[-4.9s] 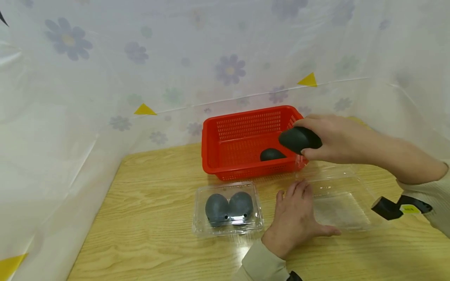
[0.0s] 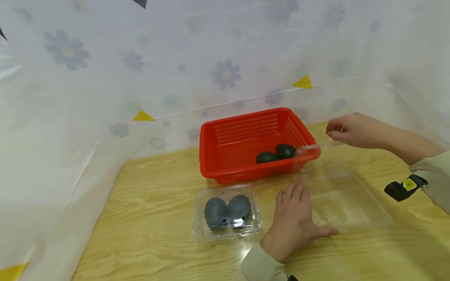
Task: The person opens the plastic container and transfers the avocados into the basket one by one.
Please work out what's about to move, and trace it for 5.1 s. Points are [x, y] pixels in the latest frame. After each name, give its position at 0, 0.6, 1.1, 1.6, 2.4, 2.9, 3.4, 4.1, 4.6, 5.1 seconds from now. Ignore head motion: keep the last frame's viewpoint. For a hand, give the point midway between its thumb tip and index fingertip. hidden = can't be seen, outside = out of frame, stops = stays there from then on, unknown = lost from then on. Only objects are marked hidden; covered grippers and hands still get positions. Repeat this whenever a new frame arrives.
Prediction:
clear plastic clamshell container: [340, 194] [339, 194] [333, 191] [332, 192] [334, 192] [332, 192] [331, 189] [357, 164] [342, 151] [342, 151]
left hand: [325, 206] [321, 209] [314, 207] [306, 205] [313, 215] [306, 212] [310, 210] [321, 222] [319, 242] [259, 220]
right hand: [330, 136] [339, 162] [344, 183] [344, 184] [355, 179] [367, 185] [368, 181] [398, 163] [394, 148] [387, 155]

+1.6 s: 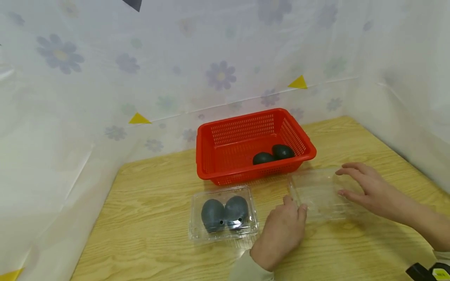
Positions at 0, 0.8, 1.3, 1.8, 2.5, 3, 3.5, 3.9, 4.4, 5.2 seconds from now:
clear plastic clamshell container: [328, 194] [329, 193] [327, 193] [326, 190] [352, 165] [336, 151] stops
left hand: [302, 206] [310, 215] [303, 213] [307, 210] [318, 222] [315, 242] [255, 222] [221, 214] [202, 213] [204, 220]
right hand: [340, 184] [351, 179] [363, 184] [364, 180] [393, 162] [388, 147] [382, 154] [386, 162] [348, 176] [292, 191]

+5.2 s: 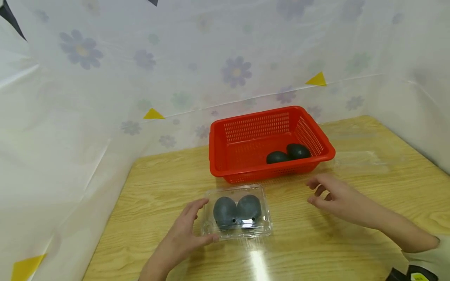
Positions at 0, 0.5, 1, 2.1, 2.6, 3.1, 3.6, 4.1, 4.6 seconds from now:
clear plastic clamshell container: [238, 212] [248, 211] [262, 209] [267, 206] stops
dark green avocado: [249, 209] [258, 207] [274, 206] [278, 203] [275, 198] stops
dark green avocado: [225, 212] [234, 211] [250, 209] [251, 203] stops
left hand: [216, 217] [230, 216] [245, 214] [280, 217] [303, 210] stops
right hand: [308, 193] [289, 202] [291, 202] [303, 205] [305, 210] [306, 219] stops

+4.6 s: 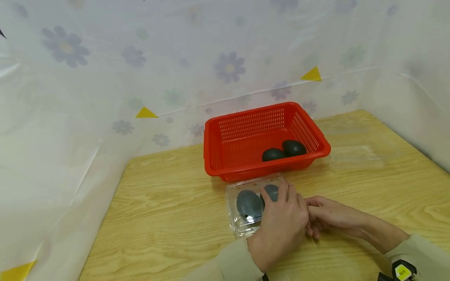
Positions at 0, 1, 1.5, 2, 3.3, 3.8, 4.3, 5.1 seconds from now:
dark green avocado: [271, 196] [270, 198] [271, 198] [273, 197] [277, 195] [277, 195] [277, 195] [283, 206]
dark green avocado: [249, 205] [249, 207] [249, 206] [249, 204] [251, 196] [251, 196] [251, 196] [257, 210]
left hand: [302, 205] [306, 208] [308, 211] [306, 203] [283, 207] [281, 211] [282, 205] [248, 170]

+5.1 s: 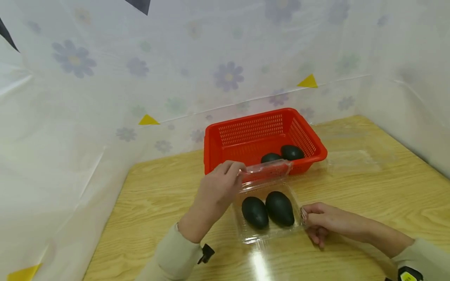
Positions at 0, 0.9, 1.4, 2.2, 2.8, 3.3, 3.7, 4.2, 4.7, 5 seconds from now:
clear plastic clamshell container: [267, 205] [258, 209] [248, 213] [240, 214] [236, 214] stops
dark green avocado: [280, 208] [272, 214] [262, 218] [252, 218] [244, 219] [243, 218] [246, 210] [252, 206] [269, 194] [277, 184]
dark green avocado: [255, 212] [246, 219] [234, 223] [220, 225] stops
left hand: [246, 173] [227, 200] [222, 201] [215, 202] [213, 203] stops
right hand: [308, 224] [304, 229] [292, 236] [272, 218] [243, 220] [242, 219] [244, 210] [250, 205] [267, 194] [275, 183]

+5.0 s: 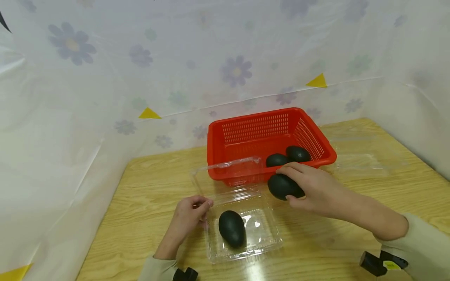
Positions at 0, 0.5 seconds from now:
dark green avocado: [286, 187] [289, 164]
right hand: [284, 185] [288, 165]

